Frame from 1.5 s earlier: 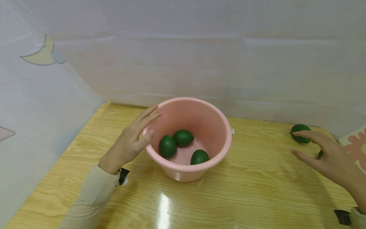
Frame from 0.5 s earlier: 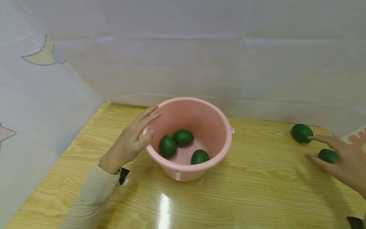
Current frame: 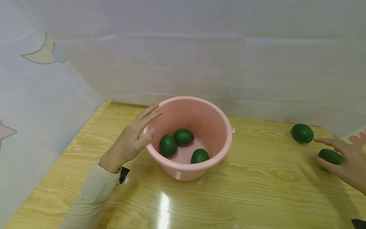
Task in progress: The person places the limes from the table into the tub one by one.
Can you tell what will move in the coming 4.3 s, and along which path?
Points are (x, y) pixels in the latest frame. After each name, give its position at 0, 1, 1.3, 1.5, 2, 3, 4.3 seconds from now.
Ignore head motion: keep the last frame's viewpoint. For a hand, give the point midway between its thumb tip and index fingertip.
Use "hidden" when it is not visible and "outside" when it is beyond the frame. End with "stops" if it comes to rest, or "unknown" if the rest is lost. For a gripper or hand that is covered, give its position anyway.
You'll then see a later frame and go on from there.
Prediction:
dark green lime: (331, 157) (331, 157) (331, 157) (331, 157) (333, 160) (328, 161) (322, 158)
right hand: (320, 147) (328, 150) (328, 151) (327, 152) (329, 154) (329, 161) (321, 158)

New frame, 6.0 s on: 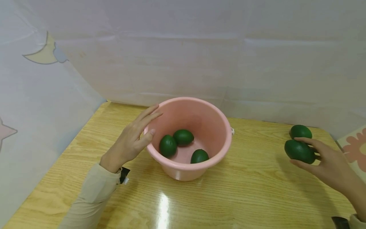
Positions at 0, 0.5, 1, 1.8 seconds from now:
dark green lime: (300, 151) (293, 150) (288, 149) hidden
right hand: (299, 152) (292, 150) (287, 150) unknown

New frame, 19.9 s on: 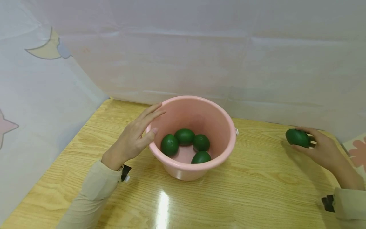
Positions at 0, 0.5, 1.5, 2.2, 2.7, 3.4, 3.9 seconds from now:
dark green lime: (298, 138) (294, 136) (289, 135) (283, 135) (279, 134) (269, 133) hidden
right hand: (299, 138) (296, 137) (290, 136) (283, 136) (279, 136) (271, 135) unknown

